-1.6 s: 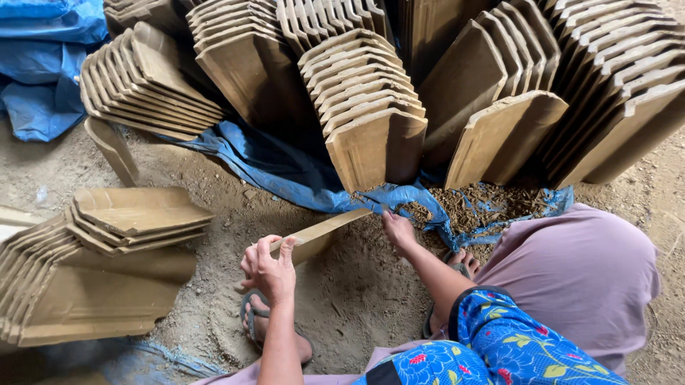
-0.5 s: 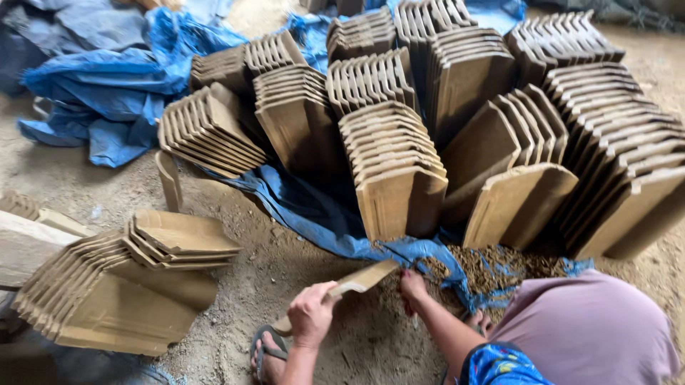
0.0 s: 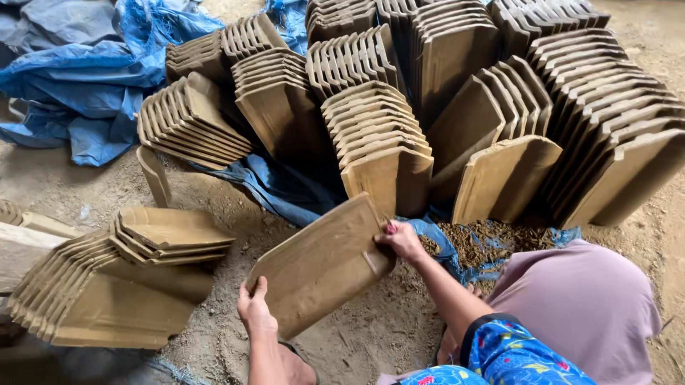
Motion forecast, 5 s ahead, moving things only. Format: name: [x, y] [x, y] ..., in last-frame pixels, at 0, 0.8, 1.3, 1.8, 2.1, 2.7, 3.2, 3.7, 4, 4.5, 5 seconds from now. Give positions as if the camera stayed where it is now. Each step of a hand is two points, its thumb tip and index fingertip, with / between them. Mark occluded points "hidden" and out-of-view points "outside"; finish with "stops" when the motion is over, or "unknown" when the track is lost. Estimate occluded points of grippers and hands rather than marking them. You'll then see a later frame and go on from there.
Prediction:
brown clay roof tile: [319, 265] [332, 272] [352, 246] [361, 249] [361, 249] [359, 254] [374, 255] [488, 210] [493, 181] [502, 183] [512, 182]
small knife with pink handle: [389, 227] [348, 235] [342, 268] [378, 219] [388, 215] [399, 221] [406, 227] [549, 167] [557, 142] [552, 133] [302, 227]
left hand: [267, 276]/[260, 275] [321, 309]/[312, 277] [337, 276]/[326, 259] [350, 278]/[337, 251] [349, 277]/[338, 251] [341, 282]/[336, 253] [358, 273]/[360, 251] [482, 213]/[464, 200] [483, 176]/[473, 160] [478, 173]/[462, 163] [172, 216]/[175, 219]
right hand: [374, 241]/[380, 237] [346, 239]/[349, 240] [349, 267]/[355, 273] [392, 221]/[390, 228] [398, 223]/[395, 224] [409, 232]/[404, 231] [423, 239]/[418, 236] [556, 180]/[547, 175] [561, 150]/[564, 150] [544, 141]/[547, 135] [303, 231]/[304, 228]

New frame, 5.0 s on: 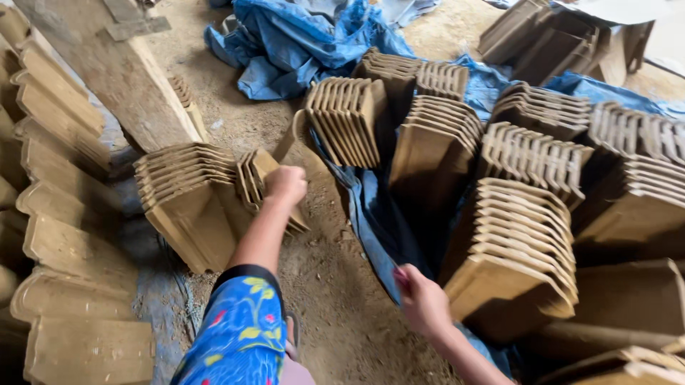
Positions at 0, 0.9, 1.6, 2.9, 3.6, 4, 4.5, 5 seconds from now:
brown clay roof tile: [272, 176] [286, 176] [409, 308] [401, 320] [403, 321] [412, 320] [405, 320] [388, 319]
small knife with pink handle: [400, 276] [308, 199] [415, 342] [457, 346] [474, 345] [481, 334] [475, 345] [465, 325]
left hand: [298, 183]/[297, 187] [290, 173]/[283, 149] [421, 298]/[440, 260] [406, 373]/[426, 317] [409, 383]/[422, 320] outside/[432, 325] [408, 380]/[416, 317] [425, 376]/[407, 297]
right hand: [399, 281]/[401, 279] [305, 206]/[306, 202] [396, 336]/[419, 360] [460, 364]/[461, 365] [479, 364]/[472, 362] [484, 349]/[482, 350] [477, 358]/[474, 362] [466, 328]/[449, 336]

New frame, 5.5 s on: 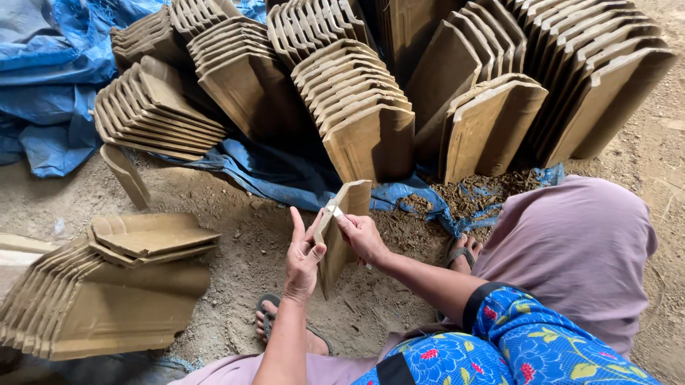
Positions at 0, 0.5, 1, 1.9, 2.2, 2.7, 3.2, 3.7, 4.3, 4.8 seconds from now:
brown clay roof tile: [340, 230] [340, 223] [322, 242] [328, 246] [327, 245] [330, 245] [316, 245] [314, 244] [321, 241] [306, 248]
small knife with pink handle: [339, 216] [324, 246] [381, 225] [357, 234] [353, 231] [352, 225] [362, 221] [350, 227] [342, 231] [335, 234]
left hand: [324, 244]/[293, 209] [315, 239]/[289, 205] [303, 252]/[310, 229] [345, 250]/[328, 243] [344, 248]/[327, 241] [345, 249]/[327, 242] [304, 249]/[309, 238] [284, 249]/[290, 239] [275, 252]/[282, 241] [278, 252]/[283, 241]
right hand: [338, 216]/[343, 236] [322, 246]/[335, 263] [380, 232]/[385, 235] [373, 241]/[369, 243] [369, 238]/[364, 238] [359, 233]/[359, 237] [364, 228]/[365, 231] [364, 236]/[360, 237] [394, 246]/[396, 253] [343, 237]/[345, 241]

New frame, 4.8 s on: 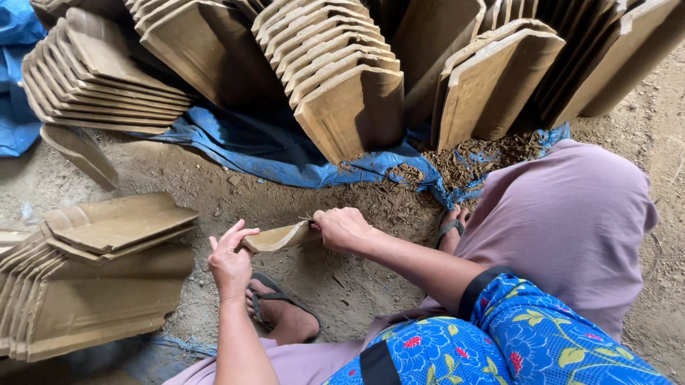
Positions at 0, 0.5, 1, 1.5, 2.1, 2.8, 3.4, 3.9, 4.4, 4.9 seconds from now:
brown clay roof tile: [283, 237] [299, 231] [289, 229] [302, 231] [298, 266] [318, 212] [305, 223] [316, 214] [288, 230] [282, 235]
small knife with pink handle: [314, 222] [308, 218] [302, 213] hidden hidden [296, 223] [353, 180] [269, 237] [350, 179] [355, 195]
left hand: [252, 243]/[256, 232] [250, 242]/[253, 232] [243, 242]/[247, 231] [237, 244]/[240, 220] [254, 268]/[247, 261] [286, 262]/[296, 242] [272, 266]/[278, 250] [279, 250]/[277, 254] [240, 244]/[241, 248] [217, 242]/[224, 257]
right hand: [322, 225]/[326, 228] [371, 219]/[373, 225] [315, 223]/[312, 222] [370, 213]/[374, 227] [365, 241]/[372, 244] [314, 233]/[312, 229] [369, 182]/[369, 183] [280, 242]/[285, 236] [352, 184]/[354, 188] [367, 205]/[364, 205]

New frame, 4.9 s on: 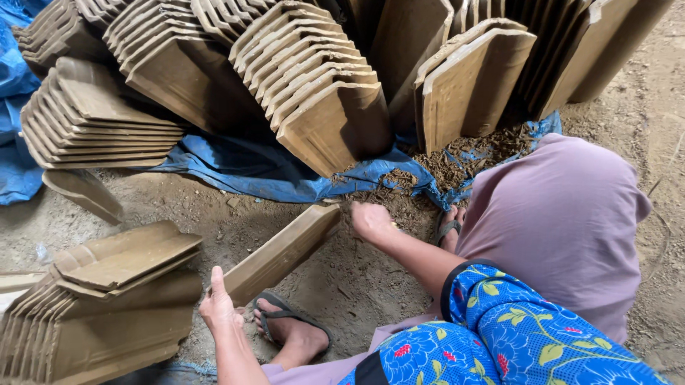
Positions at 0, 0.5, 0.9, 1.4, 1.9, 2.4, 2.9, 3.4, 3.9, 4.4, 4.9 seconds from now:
brown clay roof tile: [280, 255] [276, 271] [278, 273] [282, 268] [287, 260] [280, 263] [290, 267] [304, 253] [297, 264] [282, 260] [289, 264]
small knife with pink handle: [349, 206] [333, 227] hidden hidden hidden hidden [361, 253] [327, 211] [307, 231] [295, 225] [303, 220]
left hand: [216, 269]/[226, 282] [217, 296]/[221, 304] [221, 306]/[226, 303] [223, 298]/[228, 297] [226, 293]/[220, 282] [244, 270]/[229, 245] [239, 303]/[237, 298] [281, 284]/[296, 286] [270, 289]/[271, 297] [283, 271]/[277, 253] [283, 279]/[275, 263]
right hand: [362, 215]/[359, 216] [339, 231]/[338, 238] [342, 221]/[340, 233] [349, 238]/[342, 243] [342, 216]/[348, 228] [349, 231]/[345, 235] [348, 234]/[341, 238] [316, 220]/[320, 227] [298, 242]/[300, 248] [286, 241]/[293, 235] [313, 223]/[314, 223]

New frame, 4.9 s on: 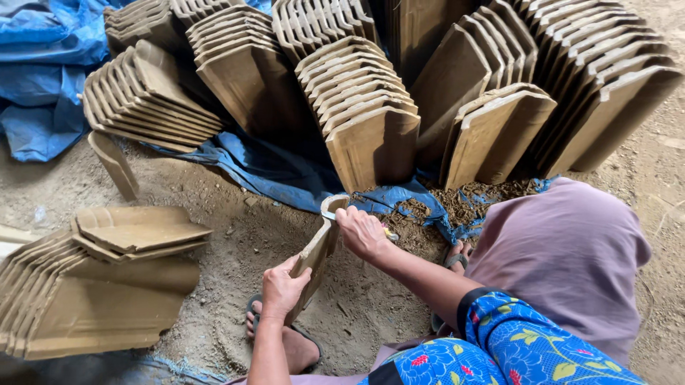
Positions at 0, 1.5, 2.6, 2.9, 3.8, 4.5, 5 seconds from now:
brown clay roof tile: [316, 255] [302, 255] [298, 257] [301, 246] [285, 256] stops
small knife with pink handle: [336, 217] [299, 238] [303, 230] [276, 278] [324, 238] [319, 238] [329, 219]
left hand: [308, 267]/[302, 252] [294, 262]/[286, 252] [295, 260]/[287, 250] [286, 264]/[281, 254] [269, 274]/[261, 266] [271, 266]/[262, 257] [273, 269]/[264, 260]
right hand: [346, 221]/[345, 222] [309, 245]/[313, 245] [303, 234]/[313, 250] [278, 274]/[292, 289] [323, 241]/[326, 245] [318, 223]/[316, 236] [322, 222]/[324, 228]

